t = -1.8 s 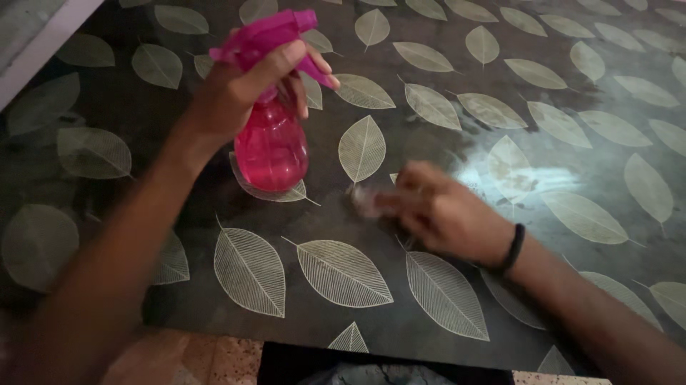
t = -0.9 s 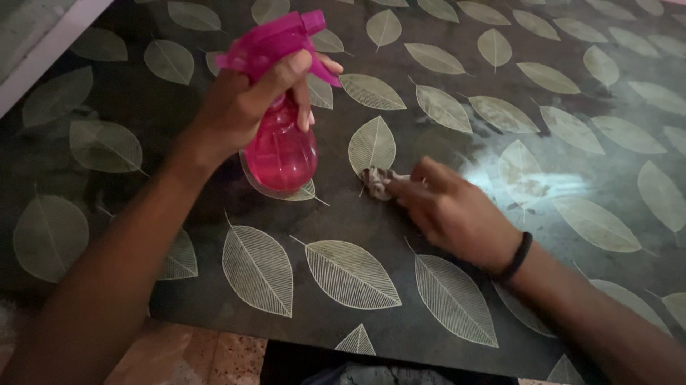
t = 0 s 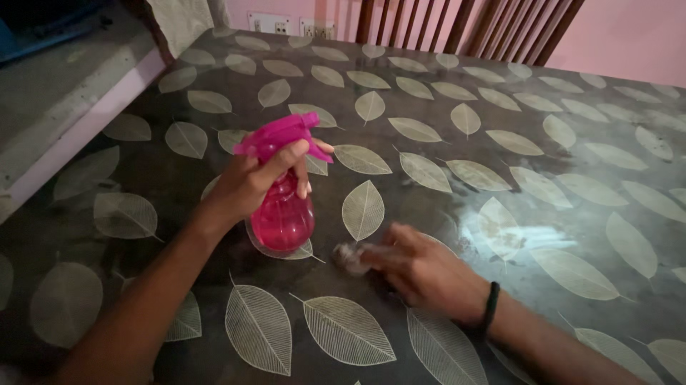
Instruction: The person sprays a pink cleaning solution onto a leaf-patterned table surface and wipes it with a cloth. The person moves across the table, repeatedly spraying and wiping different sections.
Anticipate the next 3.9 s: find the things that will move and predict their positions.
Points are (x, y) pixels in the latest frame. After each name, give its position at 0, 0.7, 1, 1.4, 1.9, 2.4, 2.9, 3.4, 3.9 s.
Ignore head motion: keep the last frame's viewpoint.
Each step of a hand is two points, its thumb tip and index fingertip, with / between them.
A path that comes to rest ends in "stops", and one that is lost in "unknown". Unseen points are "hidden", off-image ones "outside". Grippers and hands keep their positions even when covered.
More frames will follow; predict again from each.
small crumpled gray cloth: (349, 258) (366, 239) (321, 303) (367, 241) (357, 256) (361, 249) (340, 284) (331, 291) (310, 323)
left hand: (303, 144)/(325, 155) (304, 145)/(324, 152) (302, 145)/(322, 132) (303, 143)/(320, 152) (303, 144)/(321, 155) (302, 146)/(323, 135) (301, 145)/(312, 163) (293, 150)/(314, 159) (299, 146)/(309, 152)
right hand: (391, 273)/(363, 253) (393, 259)/(370, 239) (372, 317)/(341, 300) (394, 274)/(373, 250) (392, 275)/(365, 252) (390, 268)/(368, 253) (374, 293)/(356, 282) (374, 309)/(353, 294) (355, 331)/(327, 321)

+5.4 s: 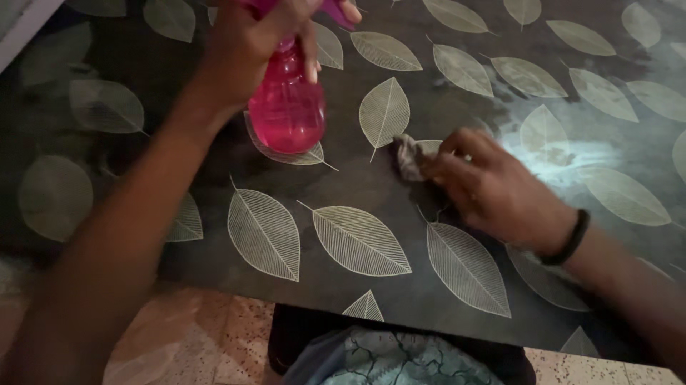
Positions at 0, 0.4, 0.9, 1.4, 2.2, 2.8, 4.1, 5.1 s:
pink spray bottle: (284, 68) (285, 67) (281, 75) (279, 110) (342, 76) stops
small crumpled gray cloth: (411, 158) (378, 213) (373, 220) (446, 124) (474, 124) (425, 170) (408, 187) (452, 130)
left hand: outside/(337, 9) outside/(326, 19) outside/(333, 23) (348, 99)/(369, 100) outside/(406, 11) (380, 41)/(385, 43) (382, 50)/(380, 54) (380, 47)/(381, 43)
right hand: (438, 189)/(423, 168) (433, 234)/(395, 221) (434, 244)/(387, 224) (473, 153)/(449, 135) (496, 155)/(475, 134) (460, 186)/(434, 175) (463, 209)/(423, 189) (470, 166)/(447, 135)

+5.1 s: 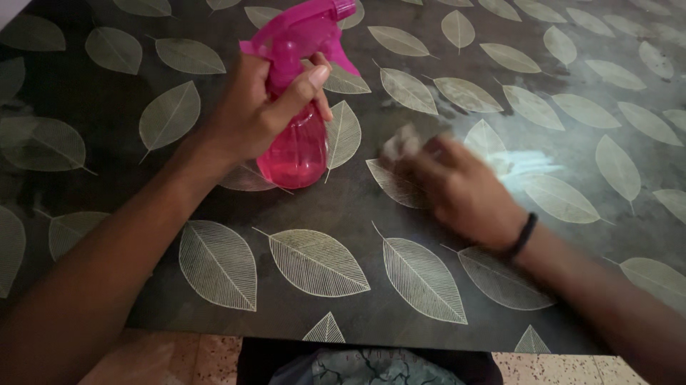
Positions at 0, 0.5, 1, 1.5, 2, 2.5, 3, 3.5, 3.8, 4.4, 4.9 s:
small crumpled gray cloth: (401, 149) (399, 142) (359, 205) (339, 241) (379, 173) (397, 148) (356, 216) (355, 241) (390, 183) (372, 217) (352, 250)
left hand: (321, 77)/(323, 73) (320, 80)/(324, 79) (322, 78)/(326, 78) (322, 77)/(326, 73) (320, 78)/(324, 76) (323, 79)/(323, 86) (321, 79)/(326, 75) (321, 78)/(325, 83) (320, 79)/(323, 90) (322, 78)/(326, 89) (320, 77)/(324, 82)
right hand: (421, 180)/(397, 154) (422, 166)/(402, 149) (403, 232)/(379, 218) (394, 275)/(357, 257) (409, 208)/(377, 179) (423, 178)/(405, 160) (401, 241)/(374, 229) (409, 281)/(373, 262) (425, 215)/(407, 199) (411, 251)/(401, 237) (402, 291)/(369, 271)

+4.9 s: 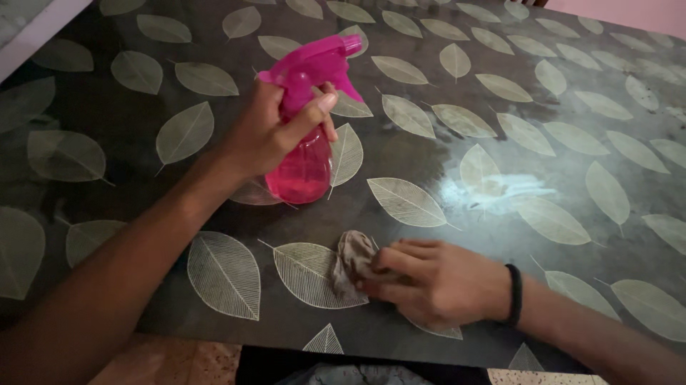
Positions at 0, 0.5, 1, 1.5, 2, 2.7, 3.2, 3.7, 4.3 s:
small crumpled gray cloth: (354, 264) (379, 209) (405, 166) (357, 222) (346, 245) (346, 250) (393, 175) (400, 166) (382, 193)
right hand: (400, 305)/(369, 285) (409, 251)/(383, 222) (425, 199)/(408, 178) (404, 255)/(379, 242) (387, 285)/(353, 266) (390, 286)/(358, 269) (416, 216)/(393, 195) (423, 195)/(404, 175) (419, 223)/(395, 202)

